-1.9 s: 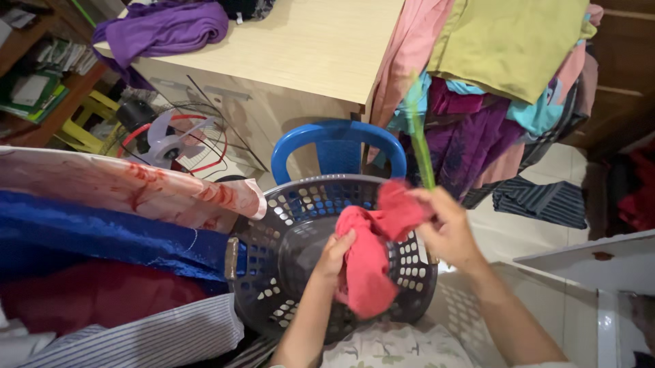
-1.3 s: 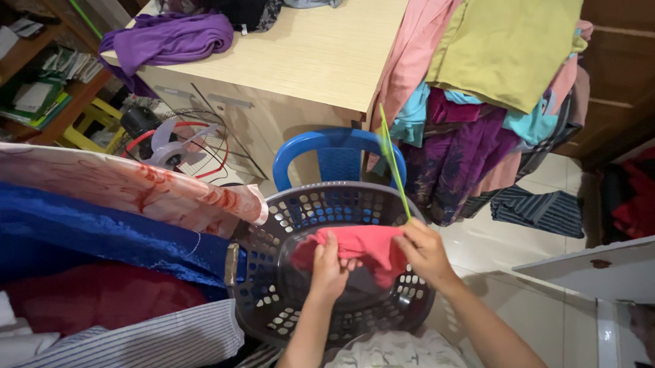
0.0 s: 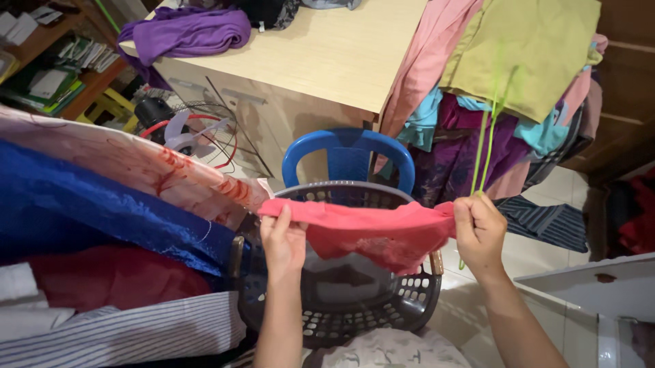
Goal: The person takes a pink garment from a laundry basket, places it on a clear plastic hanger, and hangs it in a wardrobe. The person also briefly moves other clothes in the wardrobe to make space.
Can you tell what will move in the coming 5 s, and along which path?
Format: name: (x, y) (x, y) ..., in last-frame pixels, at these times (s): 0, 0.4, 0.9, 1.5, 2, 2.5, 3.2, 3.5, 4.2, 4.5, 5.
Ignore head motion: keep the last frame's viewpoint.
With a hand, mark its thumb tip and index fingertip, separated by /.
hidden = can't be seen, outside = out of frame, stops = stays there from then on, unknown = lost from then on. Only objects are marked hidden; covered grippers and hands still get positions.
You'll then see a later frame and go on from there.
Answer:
pink garment: (363, 231) (369, 236) (360, 261) (386, 248) (344, 260) (363, 253) (391, 247) (408, 234) (388, 235) (389, 233) (385, 239)
green wire hanger: (487, 148) (473, 155) (377, 154) (472, 142) (412, 210) (344, 250) (384, 246) (419, 224) (419, 210) (421, 216) (404, 219)
left hand: (284, 205)/(282, 200) (292, 180)/(288, 169) (379, 233)/(386, 216) (325, 224)/(333, 224) (354, 214)/(356, 216) (371, 241)/(374, 236) (323, 221)/(323, 207) (316, 219)/(326, 204) (308, 220)/(310, 214) (315, 232)/(318, 227) (372, 264)/(370, 251)
right hand: (458, 202)/(458, 208) (449, 219)/(448, 222) (385, 222)/(383, 213) (446, 214)/(448, 209) (490, 230)/(487, 221) (397, 238)/(391, 236) (456, 222)/(452, 221) (479, 213)/(475, 209) (484, 198)/(481, 193) (483, 205)/(477, 194) (457, 212)/(457, 205)

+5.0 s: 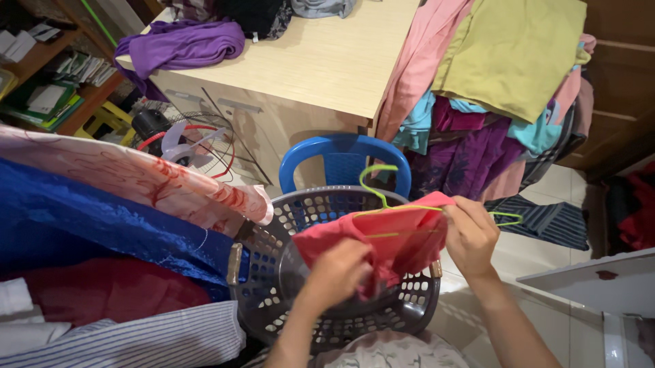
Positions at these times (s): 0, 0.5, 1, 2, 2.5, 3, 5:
pink garment: (381, 240) (381, 241) (356, 253) (326, 269) hidden hidden hidden
green wire hanger: (399, 220) (388, 225) (379, 233) (496, 257) (515, 306) outside outside
left hand: (369, 266)/(367, 253) (329, 237)/(334, 229) (322, 232)/(322, 229) (287, 218)/(292, 219) (432, 275)/(446, 270) outside outside
right hand: (450, 212)/(450, 205) (437, 217)/(433, 209) (417, 228)/(416, 220) (535, 285)/(533, 273) (577, 358)/(576, 344) outside unknown

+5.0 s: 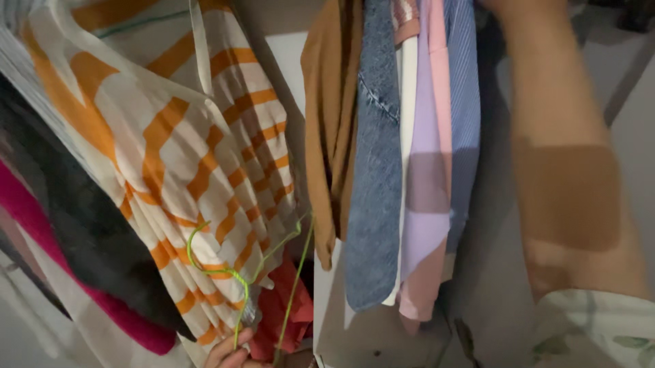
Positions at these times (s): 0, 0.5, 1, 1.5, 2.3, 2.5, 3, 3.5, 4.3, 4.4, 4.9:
green wire hanger: (268, 291) (251, 256) (273, 249) (262, 275) outside outside outside hidden hidden outside outside
clear plastic hanger: hidden hidden hidden (464, 220) outside outside outside hidden hidden hidden hidden
left hand: (231, 355)/(242, 335) (245, 332)/(247, 290) (268, 313)/(259, 268) (272, 311)/(262, 273) outside outside outside unknown

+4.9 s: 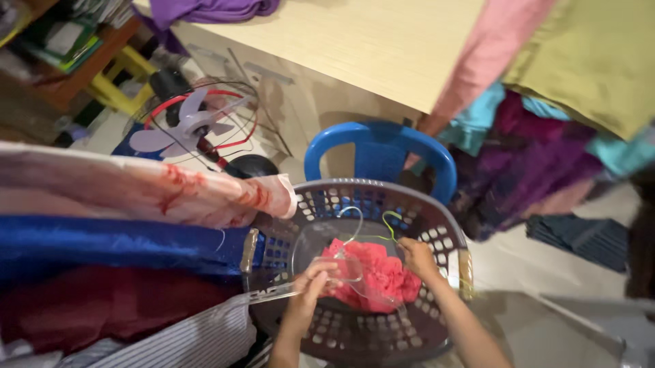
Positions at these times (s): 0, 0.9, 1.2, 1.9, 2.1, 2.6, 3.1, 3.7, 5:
pink garment: (370, 276) (370, 276) (370, 276) (372, 282) (370, 280) (370, 282) (382, 273) (399, 269) (388, 287)
green wire hanger: (392, 250) (376, 223) (371, 216) (385, 218) stops
clear plastic hanger: (336, 270) (364, 247) (366, 247) (408, 247) (423, 257) (428, 263) (436, 243) (386, 220) (376, 258)
left hand: (324, 275)/(334, 268) (356, 248)/(358, 240) (362, 246)/(367, 242) (395, 298)/(390, 267) (396, 327)/(397, 294) (391, 317)/(390, 304) (391, 257)/(389, 252) (380, 253)/(377, 242) (418, 244)/(401, 236)
right hand: (399, 246)/(397, 242) (377, 243)/(373, 223) (379, 214)/(393, 207) (434, 262)/(429, 268) (448, 272)/(443, 277) (451, 279)/(445, 284) (452, 262)/(441, 268) (423, 232)/(415, 245) (427, 268)/(417, 270)

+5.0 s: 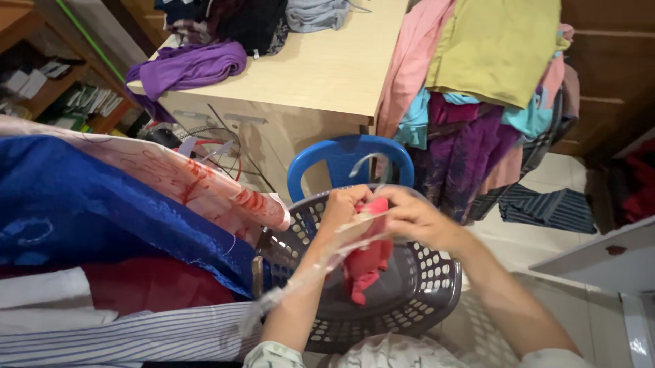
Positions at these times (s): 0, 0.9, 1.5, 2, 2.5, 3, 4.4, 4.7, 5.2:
pink garment: (368, 250) (365, 228) (338, 232) (382, 272) (362, 262) (357, 258) (380, 260) (384, 255) (375, 249)
clear plastic hanger: (353, 227) (358, 233) (354, 231) (346, 231) (360, 254) (388, 253) (404, 233) (405, 224) (395, 216)
left hand: (382, 208)/(368, 206) (365, 176)/(344, 188) (318, 185)/(300, 197) (375, 245)/(380, 235) (361, 223)/(360, 219) (310, 225)/(310, 218) (321, 251)/(319, 249) (319, 242)/(328, 228) (363, 253)/(371, 240)
right hand: (392, 224)/(387, 229) (376, 234)/(364, 235) (379, 228)/(373, 237) (387, 228)/(386, 243) (384, 254)/(386, 262) (413, 251)/(413, 260) (437, 234)/(438, 232) (436, 232)/(435, 229) (426, 224)/(430, 225)

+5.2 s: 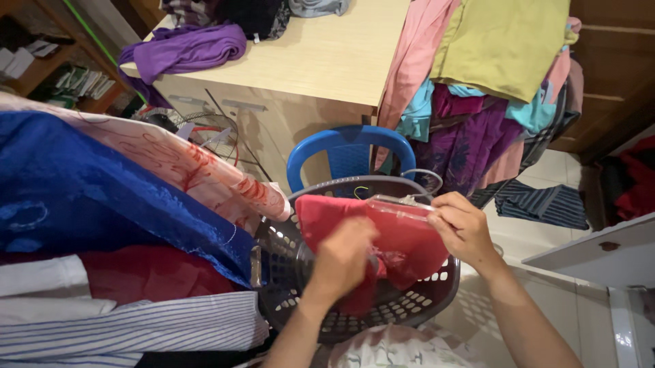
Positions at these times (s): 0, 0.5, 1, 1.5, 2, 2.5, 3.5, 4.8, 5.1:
pink garment: (379, 240) (389, 247) (358, 257) (366, 235) (364, 231) (364, 233) (373, 226) (378, 233) (379, 235)
clear plastic hanger: (399, 208) (390, 216) (372, 216) (349, 199) (344, 195) (345, 195) (353, 192) (368, 201) (374, 192)
left hand: (367, 244)/(375, 231) (343, 229)/(338, 223) (322, 230)/(317, 223) (304, 222)/(299, 219) (299, 223)/(292, 220) (309, 230)/(301, 228) (318, 231)/(314, 231) (324, 230)/(319, 228) (344, 225)/(317, 209)
right hand: (430, 216)/(434, 217) (436, 224)/(425, 224) (427, 226)/(429, 233) (437, 196)/(440, 193) (444, 189)/(444, 183) (428, 185)/(418, 169) (435, 184)/(424, 160) (411, 208)/(410, 191) (411, 206)/(420, 195)

